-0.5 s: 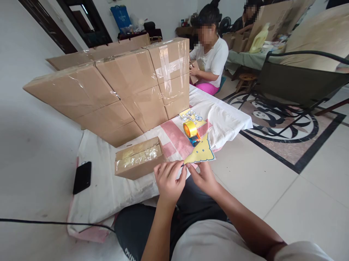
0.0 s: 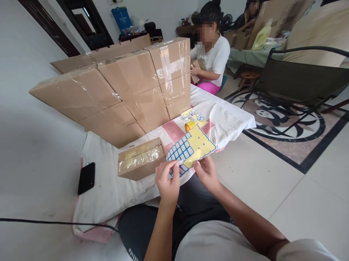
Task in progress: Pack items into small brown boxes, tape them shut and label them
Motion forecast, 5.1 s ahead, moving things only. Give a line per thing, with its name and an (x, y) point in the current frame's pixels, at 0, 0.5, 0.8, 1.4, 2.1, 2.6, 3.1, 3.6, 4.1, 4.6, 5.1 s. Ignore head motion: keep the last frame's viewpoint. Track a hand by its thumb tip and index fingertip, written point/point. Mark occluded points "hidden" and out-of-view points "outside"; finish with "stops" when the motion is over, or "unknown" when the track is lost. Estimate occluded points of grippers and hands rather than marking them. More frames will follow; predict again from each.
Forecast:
yellow sheet of blue-bordered labels: (190, 149) (174, 133) (181, 133) stops
small white label sticker: (179, 163) (161, 169) (164, 170) (180, 174) (168, 146) (167, 149) (166, 152) (167, 152) (167, 152) (167, 152) hidden
left hand: (176, 165)/(178, 162) (158, 174)/(158, 170) (160, 172)/(162, 172) (174, 173)/(173, 167) (124, 164)/(118, 162) (124, 163)/(119, 162) (124, 163)/(119, 163) (125, 163)/(119, 163) (124, 164)/(118, 163) (124, 165)/(118, 163) (126, 166)/(117, 166)
right hand: (193, 161)/(192, 155) (177, 128)/(174, 123) (179, 145)/(175, 142) (177, 172)/(179, 177) (169, 150)/(169, 149) (166, 149)/(170, 152) (164, 150)/(170, 153) (171, 160)/(167, 159) (184, 154)/(182, 154) (198, 141)/(196, 137) (187, 138)/(182, 142)

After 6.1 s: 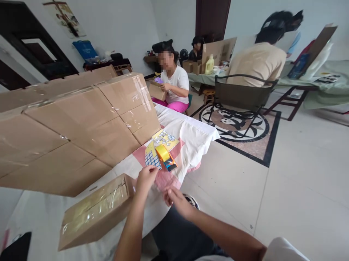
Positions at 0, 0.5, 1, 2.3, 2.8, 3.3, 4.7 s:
small brown box with yellowish tape: (97, 212) (97, 212) (97, 212) (165, 195) (192, 124) (171, 112) (172, 113)
left hand: (158, 169)/(157, 173) (156, 165)/(151, 165) (152, 163)/(151, 166) unknown
right hand: (169, 191)/(163, 196) (167, 227)/(164, 232) (167, 227)/(168, 229) (193, 210)/(190, 175) (192, 132)/(202, 122) (172, 120)/(179, 110) unknown

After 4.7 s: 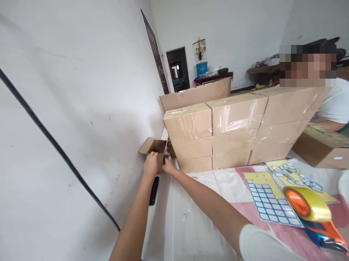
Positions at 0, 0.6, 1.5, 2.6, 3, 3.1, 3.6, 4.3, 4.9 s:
small brown box with flaps: (156, 153) (156, 236) outside outside outside outside (257, 235) (261, 236) (263, 243)
white printed food packet: hidden (179, 175) (257, 252) outside outside outside outside hidden hidden
left hand: (157, 158)/(159, 154) outside/(145, 247) outside outside outside outside outside/(220, 246) (227, 244)/(211, 223) (225, 248)/(225, 236)

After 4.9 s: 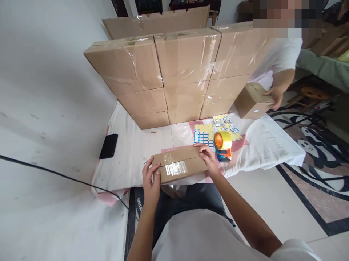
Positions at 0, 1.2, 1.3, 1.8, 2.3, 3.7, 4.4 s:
small brown box with flaps: (179, 164) (178, 163) (178, 163) (177, 164) (179, 162) (182, 171) (180, 174)
left hand: (158, 171)/(160, 165) (158, 171)/(160, 165) (158, 171)/(160, 165) (157, 171)/(161, 165) (182, 175)/(181, 162) unknown
right hand: (200, 153)/(200, 153) (200, 153)/(201, 153) (200, 153)/(201, 153) (200, 153)/(201, 153) (200, 153)/(201, 153) (202, 158)/(203, 157) (235, 195)/(232, 189)

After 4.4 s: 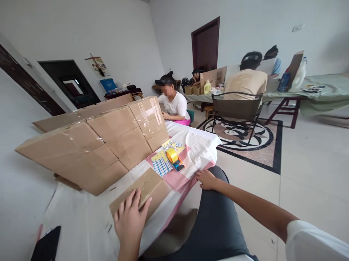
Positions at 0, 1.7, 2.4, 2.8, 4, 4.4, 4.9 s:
small brown box with flaps: (142, 197) hidden (133, 203) stops
orange and blue tape dispenser: (174, 159) (171, 153) (172, 151) (172, 153) (176, 156) (184, 149) (180, 155)
right hand: (201, 187)/(198, 185) (171, 144)/(171, 145) (176, 142)/(170, 145) (174, 151)/(168, 148) (180, 139)/(177, 149) (188, 133)/(186, 143) (176, 145)/(177, 148)

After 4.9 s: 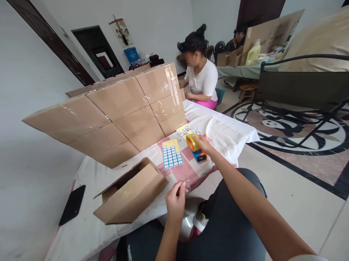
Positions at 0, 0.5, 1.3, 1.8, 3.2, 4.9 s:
small brown box with flaps: (131, 193) (131, 193) (131, 193) (131, 193) (135, 187) (121, 189)
strip of clear tape: (187, 184) (181, 191) (171, 182) (158, 184) (125, 181) hidden
left hand: (183, 185)/(186, 184) (176, 190)/(179, 188) (169, 188)/(168, 181) (159, 189)/(159, 183) (133, 202)/(127, 186) (135, 189)/(136, 176)

